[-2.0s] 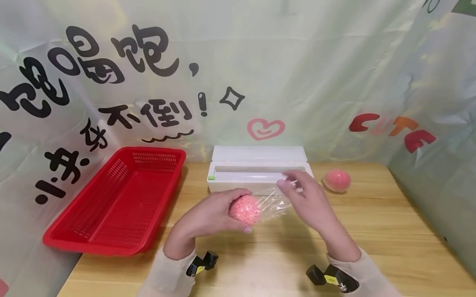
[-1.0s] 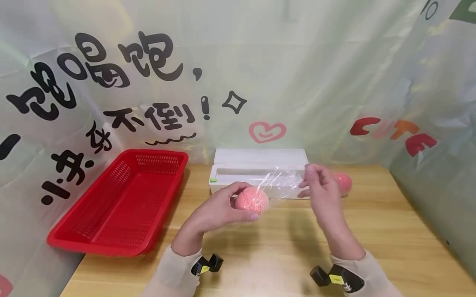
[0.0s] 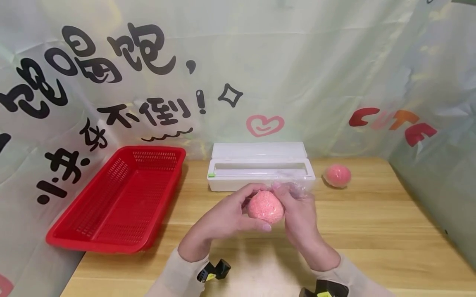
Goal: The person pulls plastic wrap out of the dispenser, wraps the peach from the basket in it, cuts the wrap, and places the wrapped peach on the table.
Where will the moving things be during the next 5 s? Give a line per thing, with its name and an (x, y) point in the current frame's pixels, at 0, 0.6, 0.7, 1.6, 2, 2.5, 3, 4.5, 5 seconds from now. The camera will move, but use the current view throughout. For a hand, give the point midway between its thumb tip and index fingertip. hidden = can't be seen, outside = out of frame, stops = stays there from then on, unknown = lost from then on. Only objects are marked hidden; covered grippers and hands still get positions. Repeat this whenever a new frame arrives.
pink and yellow peach: (266, 207) (261, 208) (260, 207) (264, 214) (272, 200) (267, 200) (268, 204) (260, 202) (263, 191)
clear plastic wrap sheet: (283, 195) (279, 198) (280, 199) (276, 209) (275, 188) (271, 187) (266, 190) (259, 192) (258, 181)
left hand: (276, 209) (267, 209) (267, 211) (263, 207) (262, 191) (276, 205) (277, 198) (265, 190) (268, 193)
right hand: (277, 185) (286, 182) (288, 181) (265, 191) (278, 186) (275, 188) (283, 183) (283, 185) (272, 182)

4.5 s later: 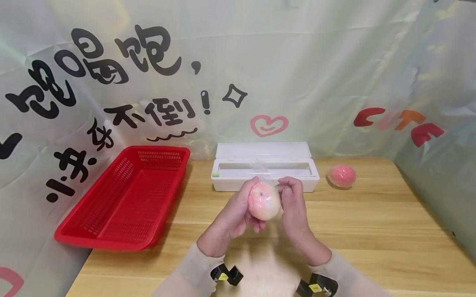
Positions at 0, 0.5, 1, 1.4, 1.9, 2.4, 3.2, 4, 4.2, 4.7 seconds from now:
pink and yellow peach: (264, 201) (268, 190) (272, 188) (265, 193) (272, 200) (270, 200) (266, 183) (239, 174) (237, 172) (242, 176)
clear plastic wrap sheet: (263, 191) (262, 180) (267, 179) (261, 180) (268, 186) (266, 186) (284, 177) (274, 170) (273, 169) (276, 174)
left hand: (269, 189) (272, 193) (274, 197) (273, 187) (271, 189) (269, 189) (262, 176) (242, 169) (240, 168) (247, 177)
right hand: (287, 184) (276, 181) (281, 179) (275, 182) (287, 186) (279, 186) (283, 178) (310, 172) (310, 174) (315, 171)

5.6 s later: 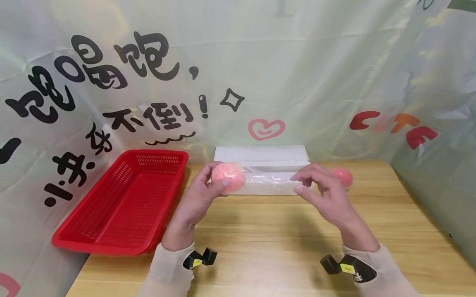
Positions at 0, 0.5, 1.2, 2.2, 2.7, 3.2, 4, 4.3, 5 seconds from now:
pink and yellow peach: (228, 177) (234, 180) (234, 188) (246, 194) (256, 200) (259, 205) (269, 205) stops
clear plastic wrap sheet: (266, 179) (269, 182) (269, 186) (275, 187) (277, 194) (280, 189) (288, 196) (288, 202) (286, 212)
left hand: (232, 174) (238, 181) (238, 188) (254, 196) (264, 202) (269, 197) (277, 200) (275, 210) (274, 205)
right hand: (300, 186) (301, 185) (305, 179) (299, 170) (291, 182) (298, 171) (282, 184) (282, 189) (277, 197)

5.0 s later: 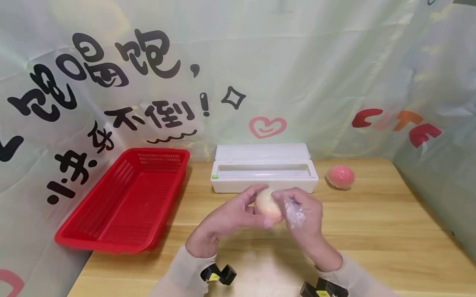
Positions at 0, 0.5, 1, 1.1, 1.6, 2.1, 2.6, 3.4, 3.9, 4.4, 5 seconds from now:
pink and yellow peach: (269, 206) (265, 208) (262, 209) (261, 204) (270, 200) (269, 200) (268, 202) (261, 199) (265, 204) (262, 197) (256, 197)
clear plastic wrap sheet: (287, 210) (286, 210) (274, 206) (271, 203) (273, 202) (270, 201) (270, 203) (261, 200) (265, 204) (262, 197) (256, 197)
left hand: (275, 203) (278, 213) (276, 209) (273, 200) (283, 204) (277, 199) (276, 190) (262, 186) (264, 185) (259, 183) (257, 181)
right hand: (279, 195) (277, 202) (267, 195) (265, 193) (276, 194) (282, 184) (276, 185) (271, 182) (268, 184) (268, 183) (260, 199)

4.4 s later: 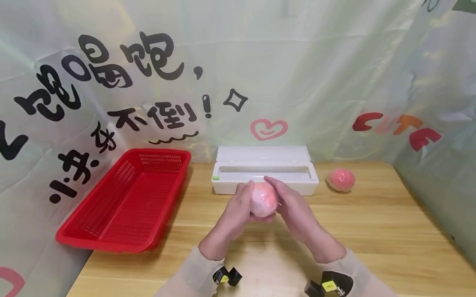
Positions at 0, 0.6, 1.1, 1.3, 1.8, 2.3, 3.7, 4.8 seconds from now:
pink and yellow peach: (263, 199) (257, 198) (259, 202) (256, 199) (259, 197) (260, 197) (261, 191) (270, 208)
clear plastic wrap sheet: (263, 199) (257, 198) (259, 202) (256, 199) (259, 197) (260, 197) (261, 191) (270, 208)
left hand: (260, 185) (258, 183) (262, 186) (258, 183) (259, 181) (261, 180) (264, 189) (271, 208)
right hand: (269, 184) (261, 201) (258, 204) (260, 203) (262, 196) (270, 186) (271, 191) (276, 208)

